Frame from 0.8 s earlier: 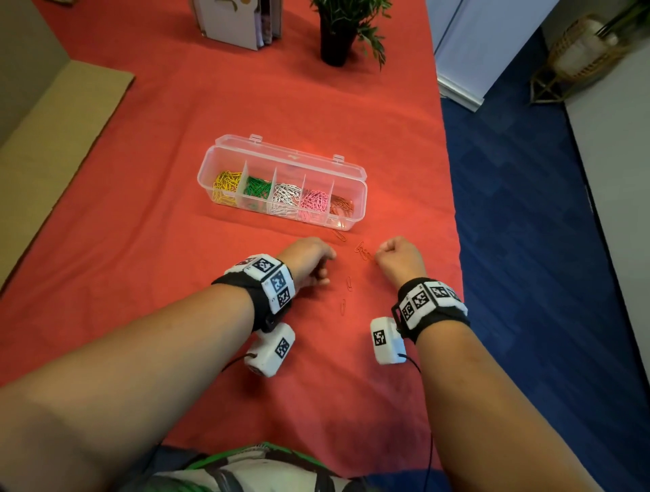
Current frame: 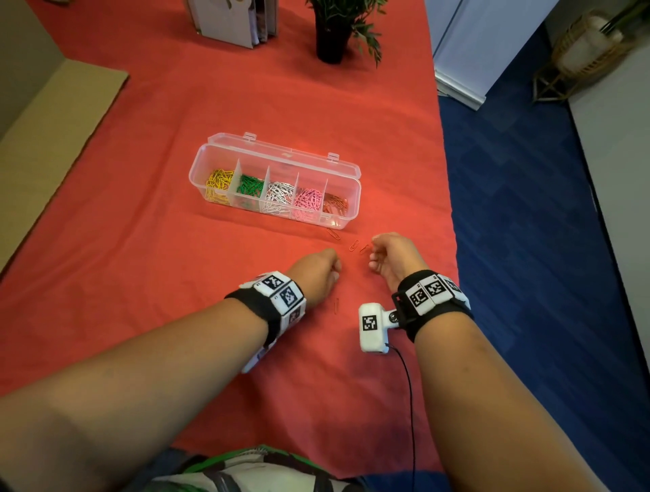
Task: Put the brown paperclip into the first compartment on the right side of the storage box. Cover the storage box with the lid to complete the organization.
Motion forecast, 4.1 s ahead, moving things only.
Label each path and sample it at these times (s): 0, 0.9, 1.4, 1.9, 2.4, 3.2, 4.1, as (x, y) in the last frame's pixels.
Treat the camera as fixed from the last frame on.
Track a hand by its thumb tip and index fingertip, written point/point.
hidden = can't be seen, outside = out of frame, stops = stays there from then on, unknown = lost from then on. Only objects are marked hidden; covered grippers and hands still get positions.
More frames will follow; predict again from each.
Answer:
clear plastic storage box with hinged lid: (275, 189) (275, 189) (275, 189) (275, 189) (275, 189) (277, 186) (261, 212)
left hand: (335, 272)/(337, 267) (327, 294)/(322, 293) (268, 256)/(281, 253) (251, 248)/(262, 245) (292, 221)/(306, 207) (212, 175)/(215, 167) (179, 205)/(173, 184)
right hand: (375, 245)/(372, 240) (356, 258)/(352, 258) (344, 264)/(354, 257) (345, 233)/(341, 226) (334, 253)/(338, 249) (343, 180)/(340, 188) (343, 223)/(342, 193)

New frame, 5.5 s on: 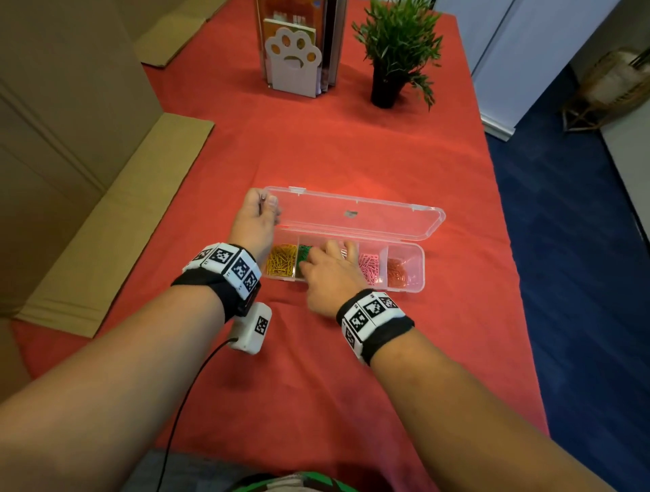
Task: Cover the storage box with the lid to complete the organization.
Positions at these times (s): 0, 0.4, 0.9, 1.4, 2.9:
clear plastic storage box with hinged lid: (343, 252) (345, 253) (346, 252) (347, 255) (356, 244)
left hand: (273, 194)/(278, 204) (272, 198)/(279, 207) (274, 194)/(281, 201) (276, 189)/(285, 203) (301, 263)/(309, 218)
right hand: (315, 287)/(308, 277) (316, 286)/(311, 285) (378, 263)/(371, 259) (451, 238)/(453, 219) (406, 274)/(405, 237)

